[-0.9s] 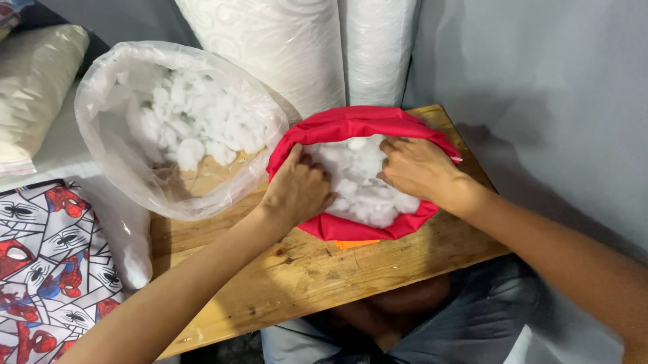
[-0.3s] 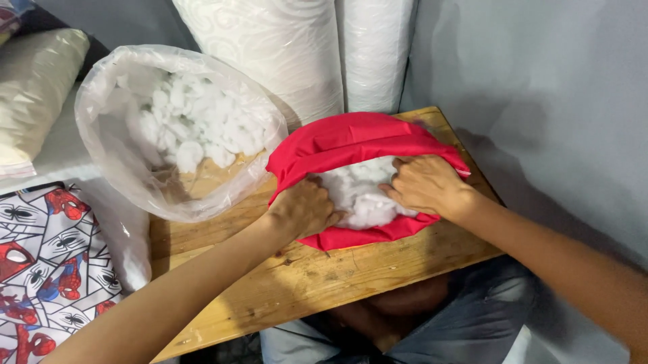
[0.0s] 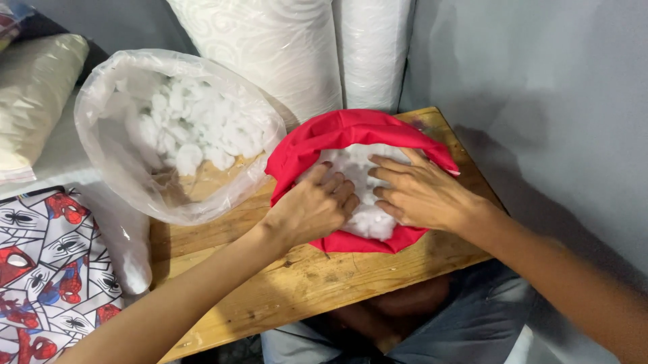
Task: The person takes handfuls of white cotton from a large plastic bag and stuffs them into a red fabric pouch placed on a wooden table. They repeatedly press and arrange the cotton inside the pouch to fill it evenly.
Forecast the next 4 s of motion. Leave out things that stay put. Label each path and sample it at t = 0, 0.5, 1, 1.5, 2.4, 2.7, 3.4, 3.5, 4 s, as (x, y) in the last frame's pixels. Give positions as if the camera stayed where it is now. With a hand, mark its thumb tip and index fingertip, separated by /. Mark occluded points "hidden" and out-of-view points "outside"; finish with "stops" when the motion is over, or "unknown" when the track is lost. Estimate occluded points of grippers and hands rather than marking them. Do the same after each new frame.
red fabric pouch: (360, 180) (364, 176) (360, 177) (365, 172) (366, 164) (368, 172) (373, 179) (371, 181) (370, 184)
wad of white cotton stuffing: (364, 190) (366, 191) (366, 187) (363, 185) (363, 172) (362, 181) (370, 195) stops
left hand: (346, 218)/(347, 199) (325, 239)/(311, 225) (331, 241)/(340, 200) (336, 239)/(338, 176) (341, 221)/(315, 180) (340, 232)/(328, 186) (342, 245)/(331, 214) (343, 242)/(340, 210) (361, 254)/(366, 216)
right hand: (375, 209)/(379, 197) (382, 221)/(408, 215) (388, 213)/(372, 199) (384, 202)/(384, 179) (387, 194)/(390, 163) (386, 203)/(380, 173) (397, 199)/(401, 200) (392, 200)/(396, 200) (383, 213)/(381, 212)

